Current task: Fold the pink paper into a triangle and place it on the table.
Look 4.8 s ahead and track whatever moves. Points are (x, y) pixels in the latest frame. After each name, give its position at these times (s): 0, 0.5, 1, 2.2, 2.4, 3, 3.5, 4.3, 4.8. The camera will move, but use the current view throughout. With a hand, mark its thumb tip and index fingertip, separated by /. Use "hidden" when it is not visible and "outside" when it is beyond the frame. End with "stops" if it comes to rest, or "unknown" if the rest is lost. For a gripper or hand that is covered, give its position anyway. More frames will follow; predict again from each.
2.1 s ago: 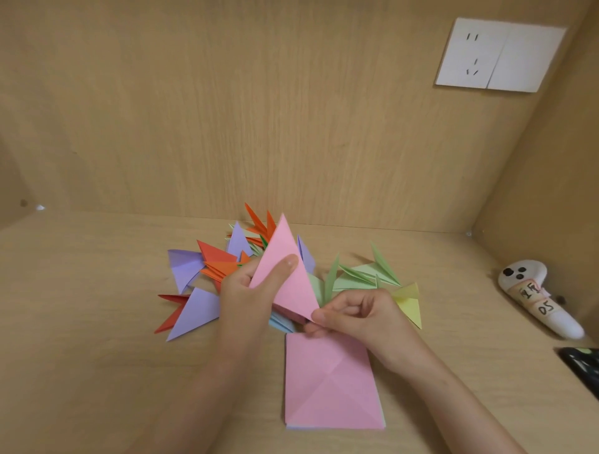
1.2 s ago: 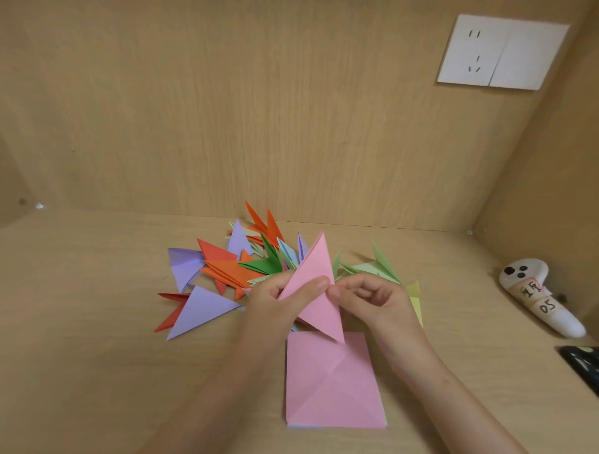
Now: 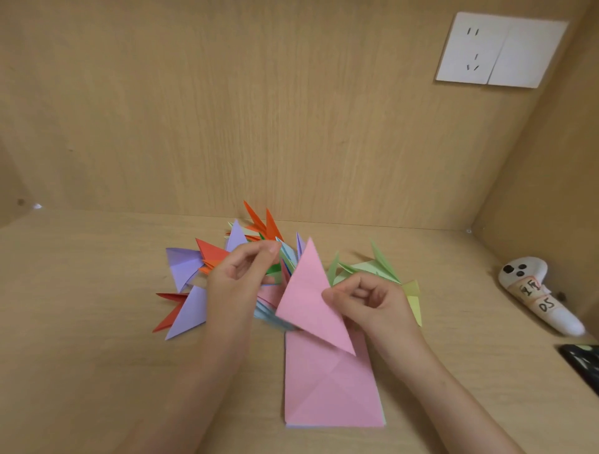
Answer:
pink origami paper: (312, 300) (324, 277) (336, 263) (320, 299) (321, 298) (333, 304) (330, 305) (311, 297) (309, 293)
left hand: (274, 247)/(280, 244) (301, 274)/(309, 266) (313, 278)/(331, 278) (315, 277)/(318, 270) (313, 276)/(318, 270) (322, 286)/(326, 277) (321, 285)/(325, 282) (309, 272)/(313, 274) (300, 269)/(305, 270)
right hand: (323, 295)/(331, 301) (348, 281)/(336, 263) (346, 279)/(345, 274) (329, 290)/(330, 280) (333, 287)/(329, 284) (338, 282)/(334, 289) (336, 285)/(332, 291) (322, 296)/(322, 303) (325, 294)/(328, 305)

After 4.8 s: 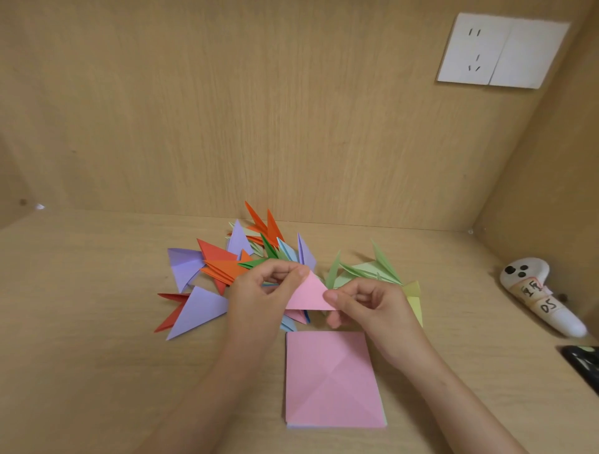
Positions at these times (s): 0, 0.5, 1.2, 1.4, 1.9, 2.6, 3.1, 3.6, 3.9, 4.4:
pink origami paper: (310, 294) (307, 290) (316, 286) (323, 270) (339, 266) (346, 275) stops
pink origami paper: (333, 377) (333, 377) (333, 377) (333, 377) (334, 379) (330, 364) (329, 347) (325, 310) (321, 294) (313, 294)
light green origami paper: hidden hidden hidden hidden hidden hidden (348, 389) (327, 363) stops
left hand: (301, 269)/(306, 271) (297, 268)/(299, 266) (302, 276)/(303, 261) (302, 268)/(295, 257) (354, 374)/(345, 329) (336, 348)/(334, 323) (328, 297)/(344, 286) (314, 280)/(299, 240) (310, 284)/(294, 249) (297, 278)/(301, 257)
right hand: (326, 295)/(329, 305) (334, 287)/(337, 304) (336, 287)/(341, 304) (349, 276)/(352, 294) (364, 270)/(367, 292) (366, 285)/(363, 278) (331, 289)/(336, 294) (349, 278)/(358, 293) (355, 273)/(361, 274) (336, 308)/(308, 291)

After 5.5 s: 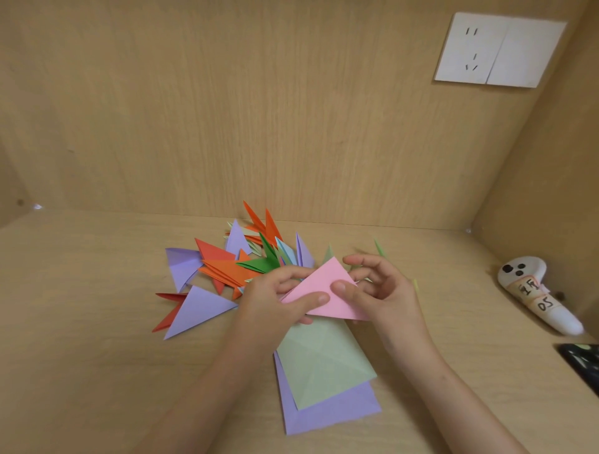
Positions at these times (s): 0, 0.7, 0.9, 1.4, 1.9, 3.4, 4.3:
pink origami paper: (329, 292) (324, 273) (323, 271) (335, 263) (337, 262) (326, 264) (337, 270)
left hand: (325, 297)/(321, 275) (329, 299)/(319, 281) (324, 293)/(319, 277) (325, 292)/(318, 286) (321, 293)/(315, 298) (302, 273)/(308, 269) (333, 300)/(333, 286)
right hand: (332, 287)/(342, 266) (328, 291)/(332, 287) (324, 300)/(327, 295) (342, 282)/(343, 293) (361, 268)/(361, 280) (337, 286)/(336, 279) (352, 270)/(352, 258)

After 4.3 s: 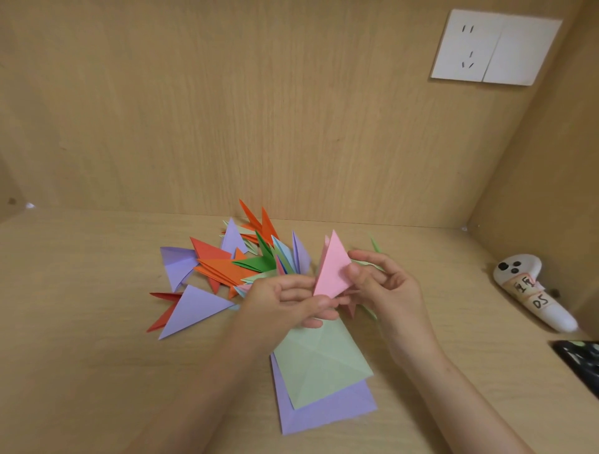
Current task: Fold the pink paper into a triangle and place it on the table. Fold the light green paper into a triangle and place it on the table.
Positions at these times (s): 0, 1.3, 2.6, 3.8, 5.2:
pink origami paper: (333, 269) (323, 296) (312, 285) (285, 285) hidden
light green origami paper: (318, 356) (318, 356) (318, 356) (317, 357) (311, 274)
left hand: (329, 299)/(330, 284) (309, 275)/(303, 271) (298, 269)/(298, 267) (278, 267)/(268, 257) (281, 258)/(290, 258)
right hand: (348, 269)/(348, 256) (336, 283)/(329, 285) (319, 302)/(315, 311) (314, 318)/(328, 322) (322, 303)/(313, 279)

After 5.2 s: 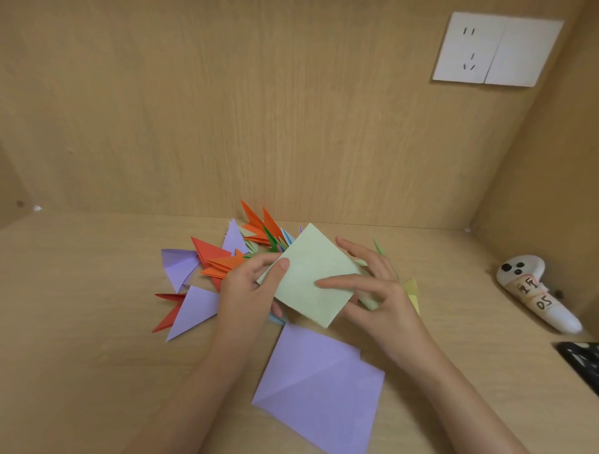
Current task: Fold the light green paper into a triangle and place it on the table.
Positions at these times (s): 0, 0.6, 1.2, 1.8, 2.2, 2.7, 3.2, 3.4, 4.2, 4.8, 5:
light green origami paper: (314, 275) (332, 276) (326, 276) (336, 268) (333, 265) (322, 266) (315, 278) (315, 280) (328, 279) (321, 275) (316, 279)
left hand: (284, 259)/(292, 259) (314, 265)/(320, 272) (322, 290)/(314, 272) (319, 289)/(313, 272) (292, 261)/(302, 257) (315, 282)/(292, 239) (303, 275)/(282, 233) (308, 279)/(294, 239) (328, 294)/(331, 274) (310, 281)/(305, 271) (301, 272)/(302, 268)
right hand: (325, 304)/(315, 281) (339, 278)/(346, 284) (331, 300)/(337, 293) (334, 298)/(340, 278) (334, 295)/(333, 276) (327, 295)/(323, 279) (341, 286)/(325, 260) (328, 304)/(320, 290) (333, 287)/(345, 270) (322, 303)/(327, 285) (320, 301)/(323, 277)

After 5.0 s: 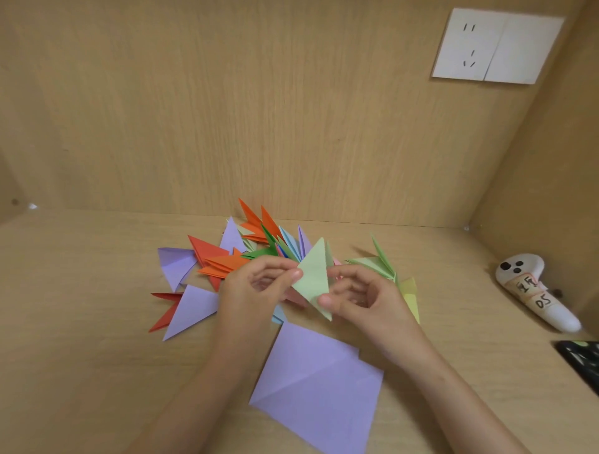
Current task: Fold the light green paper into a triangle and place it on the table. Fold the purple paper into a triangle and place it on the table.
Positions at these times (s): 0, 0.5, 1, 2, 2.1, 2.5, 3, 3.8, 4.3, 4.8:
light green origami paper: (314, 278) (310, 307) (322, 304) (320, 288) stops
purple origami paper: (307, 376) (307, 376) (307, 376) (322, 384) (322, 384) (323, 384) (313, 332) (307, 293) (322, 275) (326, 273)
left hand: (299, 271)/(301, 267) (311, 285)/(314, 272) (320, 301)/(318, 301) (295, 275)/(309, 288) (298, 279)/(310, 295) (299, 280)/(307, 296) (308, 277)/(306, 292) (290, 264)/(294, 265) (292, 262)/(304, 273) (324, 293)/(315, 276)
right hand: (318, 300)/(322, 276) (327, 296)/(330, 294) (344, 301)/(341, 300) (306, 323)/(314, 314) (306, 337)/(312, 312) (303, 361)/(308, 333) (317, 306)/(333, 318) (361, 311)/(304, 276) (321, 289)/(327, 296) (331, 283)/(348, 262)

